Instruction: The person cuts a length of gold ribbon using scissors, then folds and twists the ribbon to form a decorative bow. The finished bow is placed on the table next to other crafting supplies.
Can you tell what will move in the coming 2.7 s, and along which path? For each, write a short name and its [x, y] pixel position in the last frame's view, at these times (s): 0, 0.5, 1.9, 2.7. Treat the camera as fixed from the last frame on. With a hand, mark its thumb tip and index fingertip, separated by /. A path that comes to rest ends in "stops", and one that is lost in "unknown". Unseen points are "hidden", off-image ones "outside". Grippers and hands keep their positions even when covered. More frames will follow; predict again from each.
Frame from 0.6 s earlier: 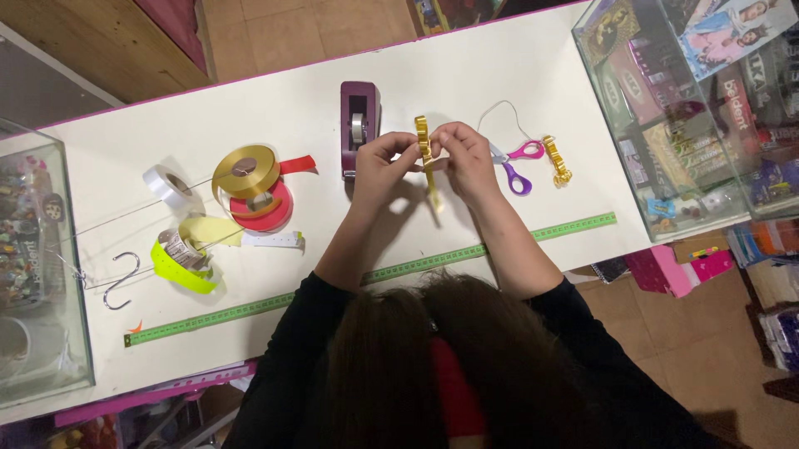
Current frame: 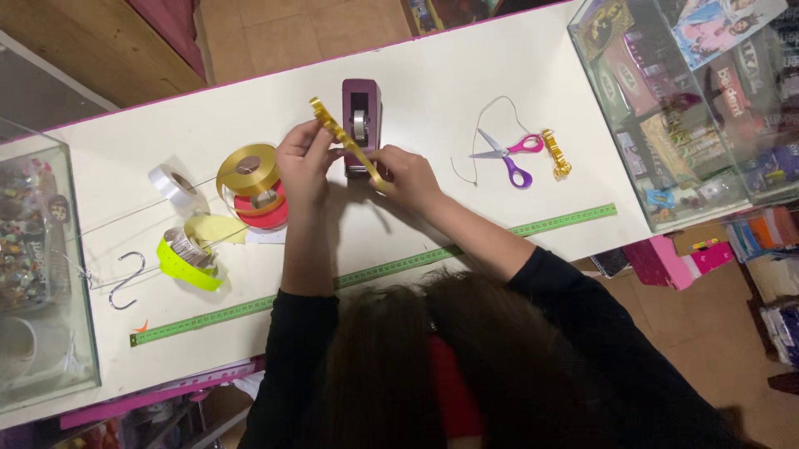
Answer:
folded gold ribbon with loose tail: [342, 135] [353, 142] [413, 177] [419, 179]
maroon tape dispenser: [361, 125] [397, 132] [413, 111] [413, 111]
left hand: [332, 127]/[330, 121] [343, 134]/[344, 131] [415, 172]/[413, 171] [419, 174]/[419, 174]
right hand: [367, 179]/[365, 157] [419, 173]/[417, 162] [433, 149]/[432, 148] [444, 160]/[443, 161]

